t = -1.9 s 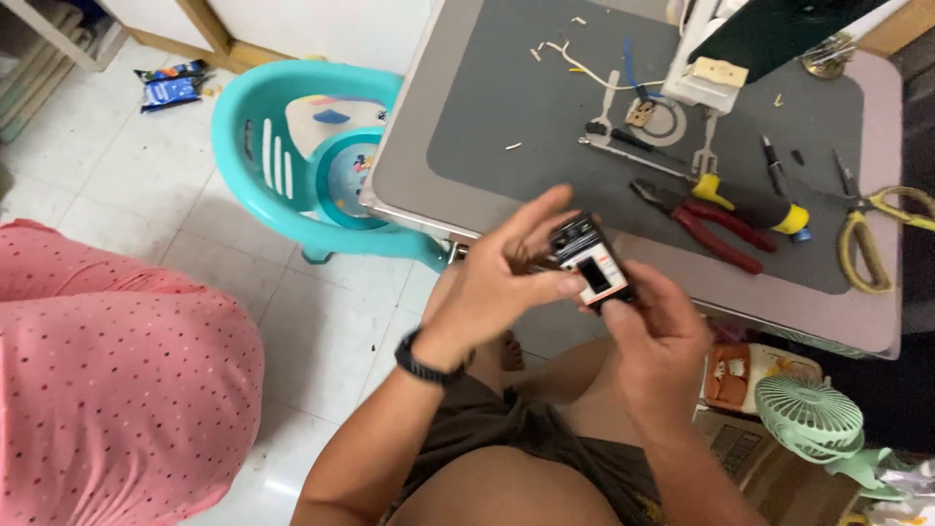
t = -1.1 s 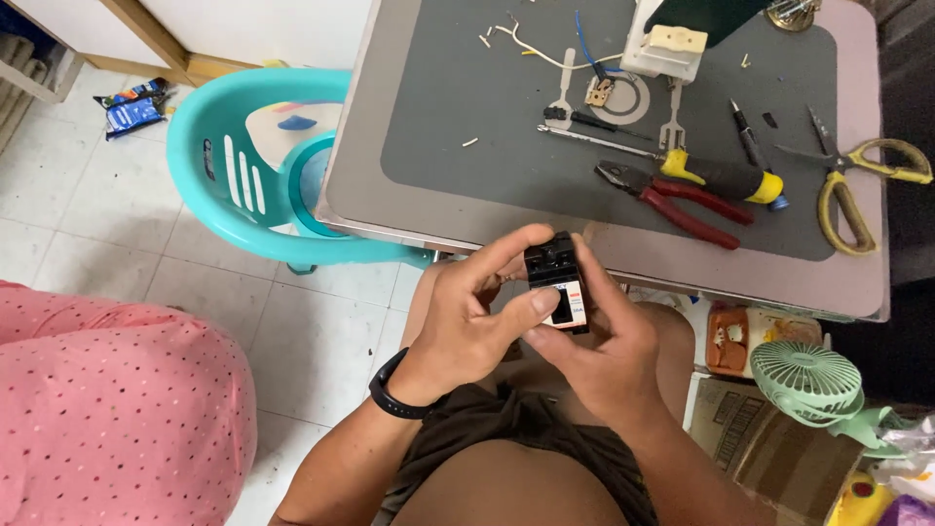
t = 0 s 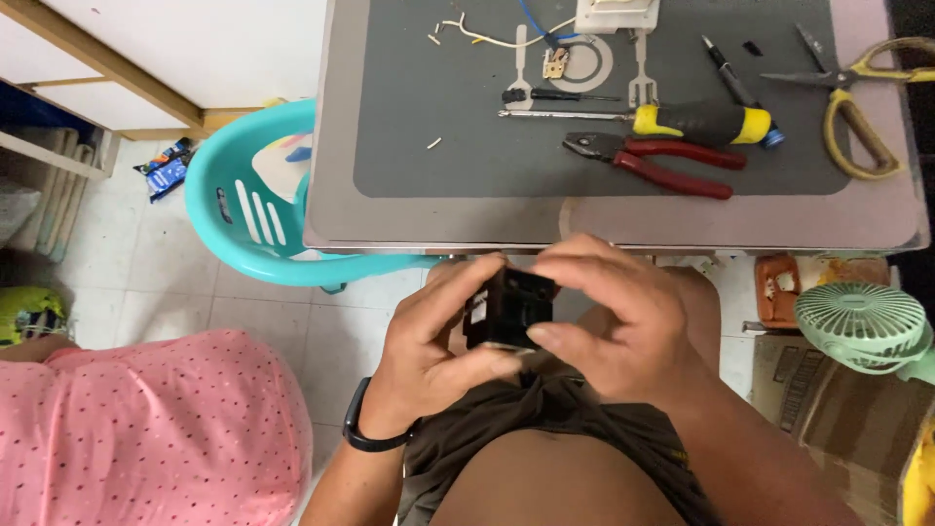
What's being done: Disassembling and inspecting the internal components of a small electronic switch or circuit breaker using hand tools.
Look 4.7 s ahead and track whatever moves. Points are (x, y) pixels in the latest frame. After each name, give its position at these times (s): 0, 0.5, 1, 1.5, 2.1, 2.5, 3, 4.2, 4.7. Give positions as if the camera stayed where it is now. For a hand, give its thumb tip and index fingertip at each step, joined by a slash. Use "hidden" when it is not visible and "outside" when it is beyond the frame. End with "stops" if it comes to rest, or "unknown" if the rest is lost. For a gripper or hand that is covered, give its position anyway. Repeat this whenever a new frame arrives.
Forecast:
black breaker cover with white label: (507, 311) (520, 347) (523, 351) (548, 357) (586, 348) (577, 341) (573, 291) (583, 271) (632, 244)
black breaker base with brass contacts: (519, 298) (522, 327) (518, 326) (544, 324) (584, 317) (575, 310) (587, 269) (592, 291) (632, 269)
left hand: (519, 360)/(493, 260) (549, 417)/(520, 346) (540, 405)/(499, 347) (579, 401)/(511, 330) (604, 390)/(573, 316) (584, 390)/(567, 306) (559, 307)/(554, 211) (551, 215)/(586, 288) (622, 315)/(550, 272)
right hand: (529, 323)/(529, 271) (499, 351)/(526, 308) (535, 368)/(584, 328) (588, 369)/(561, 317) (635, 339)/(597, 300) (559, 388)/(582, 287) (571, 288)/(592, 251) (643, 189)/(580, 231) (726, 163)/(602, 214)

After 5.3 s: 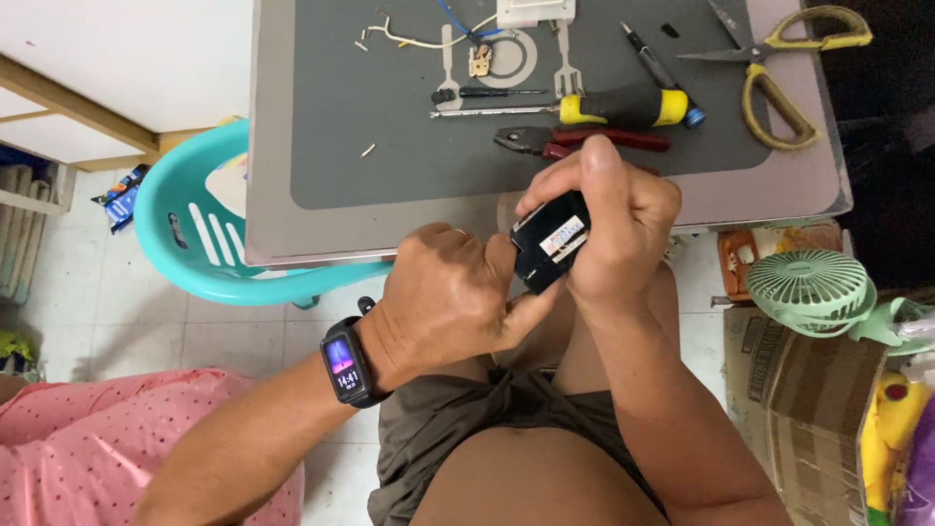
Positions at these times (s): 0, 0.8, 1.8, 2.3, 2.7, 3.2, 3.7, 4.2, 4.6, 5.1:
black breaker cover with white label: (549, 237) (359, 186) (425, 180) (408, 155) (359, 124) (319, 139) stops
black breaker base with brass contacts: (564, 257) (369, 190) (446, 189) (471, 161) (475, 142) (513, 151) (508, 164) (492, 169) (467, 184) (469, 180)
left hand: (555, 278)/(486, 280) (341, 159)/(360, 127) (425, 180)/(403, 137) (386, 127)/(393, 107) (357, 116)/(329, 97) (457, 232)/(451, 212) (441, 210)/(453, 205) (451, 201)/(452, 103) (454, 199)/(446, 164) (436, 174)/(430, 132)
right hand: (595, 146)/(530, 203) (572, 162)/(571, 143) (479, 208)/(482, 153) (478, 143)/(472, 117) (488, 123)/(464, 121) (523, 128)/(499, 158) (525, 145)/(500, 159) (510, 136)/(490, 158) (577, 150)/(562, 147) (601, 171)/(597, 155)

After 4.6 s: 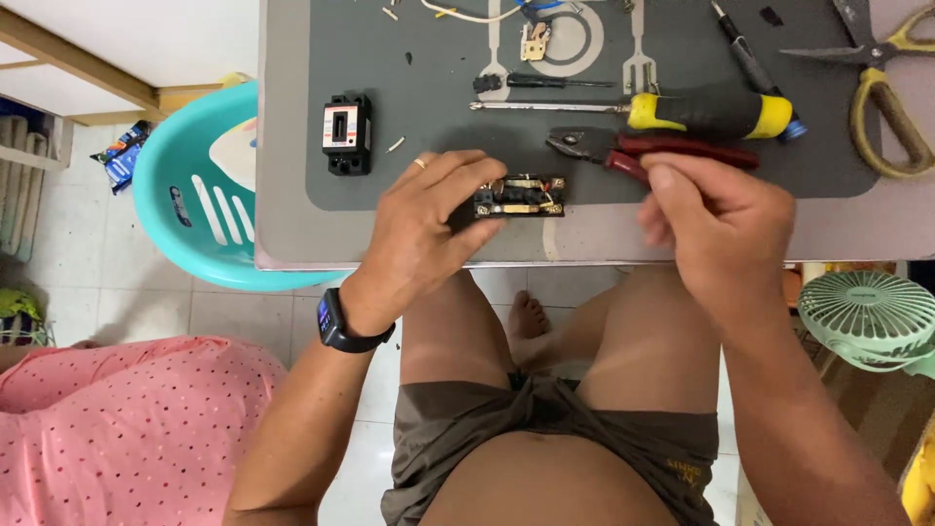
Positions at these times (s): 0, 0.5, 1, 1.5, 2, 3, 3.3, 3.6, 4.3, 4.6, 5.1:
small black plastic toggle piece: (488, 82) (488, 82) (479, 78) (455, 78) hidden hidden hidden (445, 82) stops
left hand: (505, 215)/(498, 173) (487, 187)/(483, 134) (482, 95)/(491, 75) (444, 89)/(437, 90) (481, 77)/(497, 71) (460, 60)/(447, 70) (438, 52)/(461, 34) (507, 163)/(515, 156) (523, 180)/(538, 155) (517, 188)/(536, 142) (517, 192)/(545, 155)
right hand: (661, 168)/(640, 160) (683, 192)/(681, 172) (686, 187)/(674, 180) (696, 149)/(690, 153) (730, 215)/(737, 215) (759, 178)/(743, 173) (762, 177)/(746, 169) (757, 176)/(740, 171) (762, 177)/(748, 171) (764, 181)/(748, 172) (600, 212)/(621, 196)

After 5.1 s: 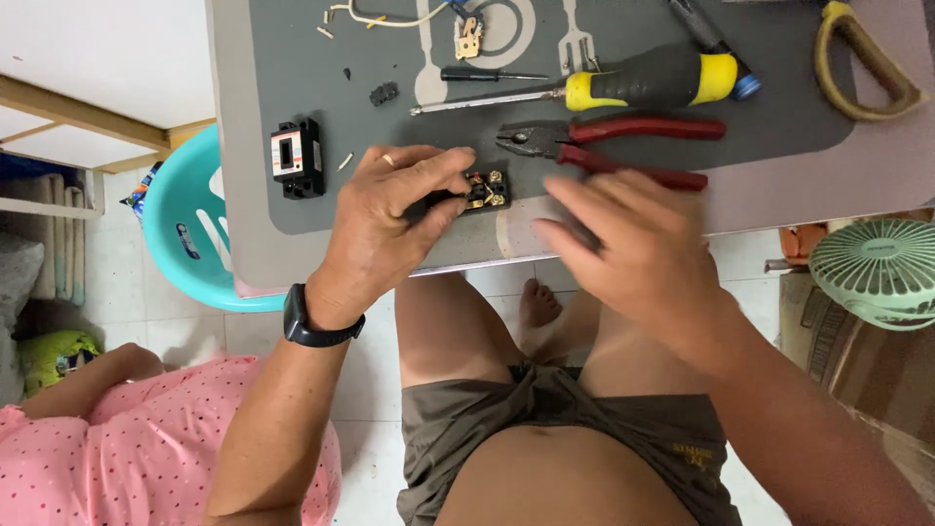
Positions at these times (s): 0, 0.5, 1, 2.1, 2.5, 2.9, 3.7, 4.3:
black breaker base with brass contacts: (473, 191) (475, 191) (472, 192) (436, 137) (485, 183) (469, 196) stops
left hand: (456, 198)/(469, 160) (465, 192)/(469, 190) (451, 195)/(458, 184) (422, 236)/(385, 190) (426, 229)/(422, 245) (433, 209)/(446, 192) (463, 204)/(470, 195) (459, 203)/(471, 188)
right hand: (540, 208)/(555, 190) (501, 210)/(501, 167) (500, 214)/(501, 164) (469, 156)/(465, 138) (506, 214)/(518, 173) (508, 217)/(501, 169) (503, 222)/(502, 169) (500, 218)/(502, 176)

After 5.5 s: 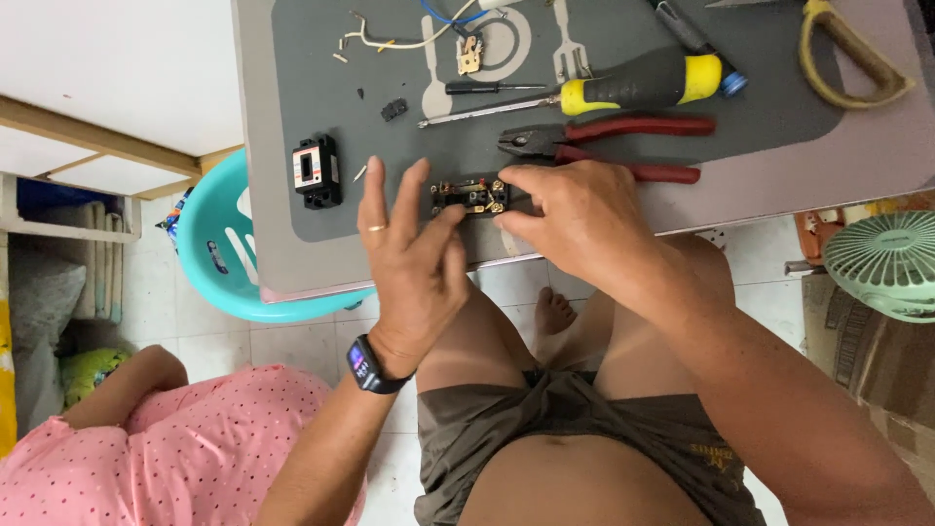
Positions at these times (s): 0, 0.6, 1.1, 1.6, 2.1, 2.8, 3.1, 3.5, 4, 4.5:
black breaker base with brass contacts: (470, 196) (468, 196) (470, 193) (425, 203) (408, 210) stops
small black screwdriver: (488, 88) (488, 88) (488, 88) (483, 85) (452, 117) (453, 162) (456, 154) (459, 167) (459, 152) (460, 155)
left hand: (449, 223)/(464, 209) (474, 221)/(468, 199) (479, 216)/(464, 197) (466, 219)/(453, 203) (463, 223)/(430, 205) (459, 228)/(430, 209) (458, 227)/(431, 212) stops
right hand: (510, 209)/(499, 170) (511, 210)/(499, 170) (616, 133)/(616, 99) (522, 70)/(524, 65) (448, 156)/(444, 165) (471, 177)/(472, 183) (475, 171)/(471, 180) (479, 176)/(480, 190) (477, 169)/(471, 179) (472, 172)/(482, 183)

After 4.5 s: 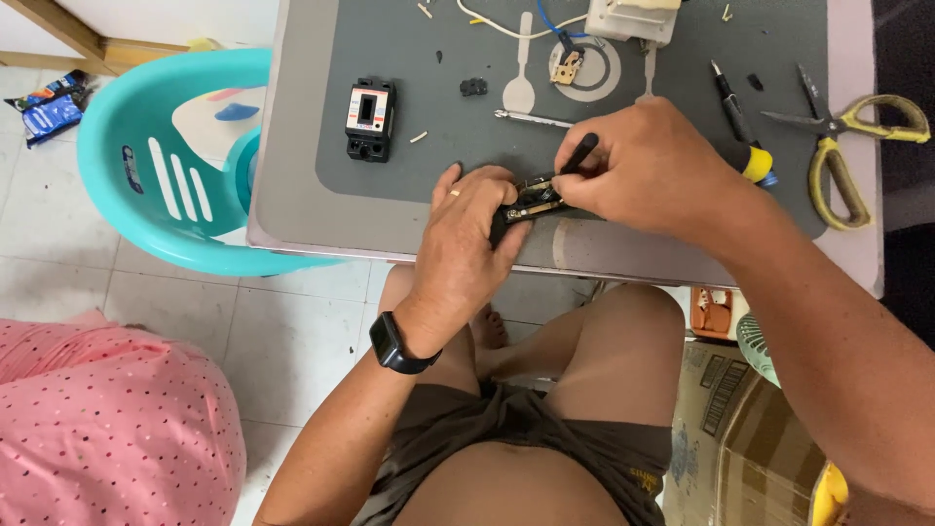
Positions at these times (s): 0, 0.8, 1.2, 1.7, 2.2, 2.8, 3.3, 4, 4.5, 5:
black breaker base with brass contacts: (530, 199) (571, 200) stops
small black plastic toggle piece: (473, 88) (532, 129) (576, 160) (583, 213) (577, 217) (586, 224) (598, 248) (579, 246) (568, 242) (570, 245)
small black screwdriver: (576, 159) (653, 108) (656, 132) stops
left hand: (521, 226)/(508, 208) (451, 100)/(462, 108) (562, 178)/(572, 132) (573, 222)/(571, 228) (560, 227)/(559, 201) (574, 252)/(580, 217) (573, 255)/(620, 237) (561, 247)/(552, 218) (554, 241)/(555, 230) (552, 244)/(553, 223)
right hand: (570, 178)/(573, 192) (710, 128)/(698, 143) (578, 200)/(595, 163) (584, 219)/(597, 205) (577, 236)/(589, 190) (575, 247)/(597, 196) (601, 255)/(606, 232) (574, 267)/(588, 224) (576, 261)/(578, 220) (579, 262)/(573, 218)

